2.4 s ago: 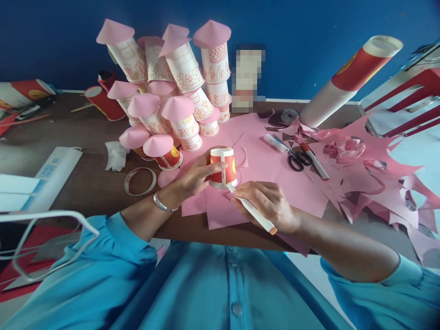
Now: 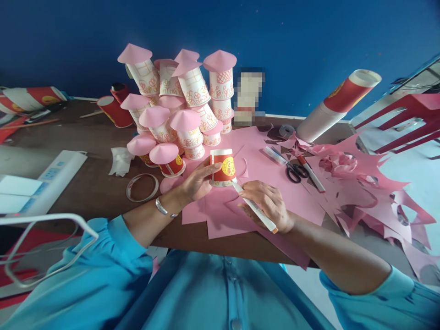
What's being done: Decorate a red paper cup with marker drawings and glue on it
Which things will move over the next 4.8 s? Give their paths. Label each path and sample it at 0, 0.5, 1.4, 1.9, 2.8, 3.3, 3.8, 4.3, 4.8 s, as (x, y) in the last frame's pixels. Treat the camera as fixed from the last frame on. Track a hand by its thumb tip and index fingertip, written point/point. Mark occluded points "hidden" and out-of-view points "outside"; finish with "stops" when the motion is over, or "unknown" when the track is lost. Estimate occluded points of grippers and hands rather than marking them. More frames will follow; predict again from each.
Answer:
left hand: (222, 163)/(229, 155) (226, 163)/(233, 154) (217, 158)/(227, 159) (219, 162)/(225, 164) (223, 167)/(230, 164) (223, 167)/(228, 167) stops

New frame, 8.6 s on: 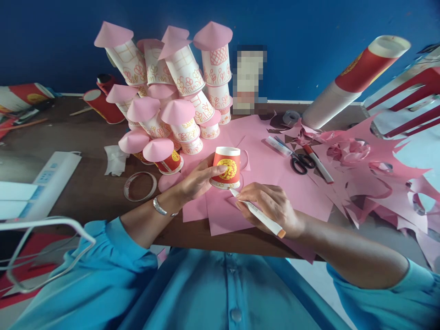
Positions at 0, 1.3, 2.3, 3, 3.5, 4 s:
red paper cup with yellow emblem: hidden (226, 168) (223, 163) (221, 161) (221, 164) hidden

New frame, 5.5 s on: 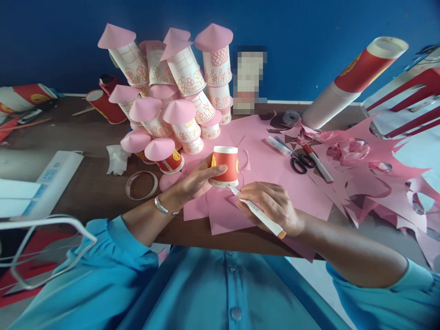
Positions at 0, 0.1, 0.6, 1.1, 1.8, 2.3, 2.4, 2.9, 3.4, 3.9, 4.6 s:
left hand: (229, 169)/(227, 171) (229, 168)/(229, 169) (235, 171)/(236, 166) (233, 169)/(238, 166) (233, 176)/(228, 171) (231, 169)/(236, 166) (231, 170)/(233, 168) (226, 166)/(232, 165) (227, 167)/(235, 164) stops

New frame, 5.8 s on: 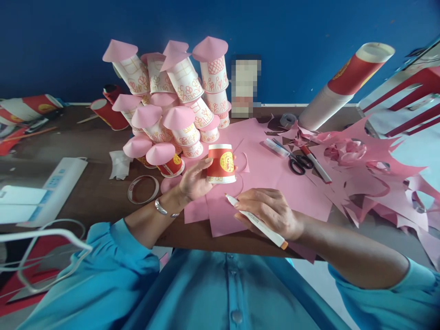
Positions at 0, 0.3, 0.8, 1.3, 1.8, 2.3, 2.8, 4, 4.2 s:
white marker with orange end: (257, 223) (259, 217) (258, 214) (256, 212) (257, 213) (258, 215) (257, 214) stops
left hand: (214, 157)/(223, 159) (223, 163)/(230, 154) (222, 164)/(228, 160) (224, 165)/(226, 164) (223, 167)/(227, 165) (226, 166)/(229, 167) (226, 168)/(225, 172) (221, 169)/(225, 167) (222, 179)/(220, 171)
right hand: (236, 213)/(234, 210) (238, 206)/(235, 204) (238, 201)/(235, 201) (236, 201)/(232, 198) (236, 201)/(233, 200) (237, 202)/(235, 203) (237, 202)/(234, 202) (238, 200)/(236, 202) (239, 199)/(237, 202)

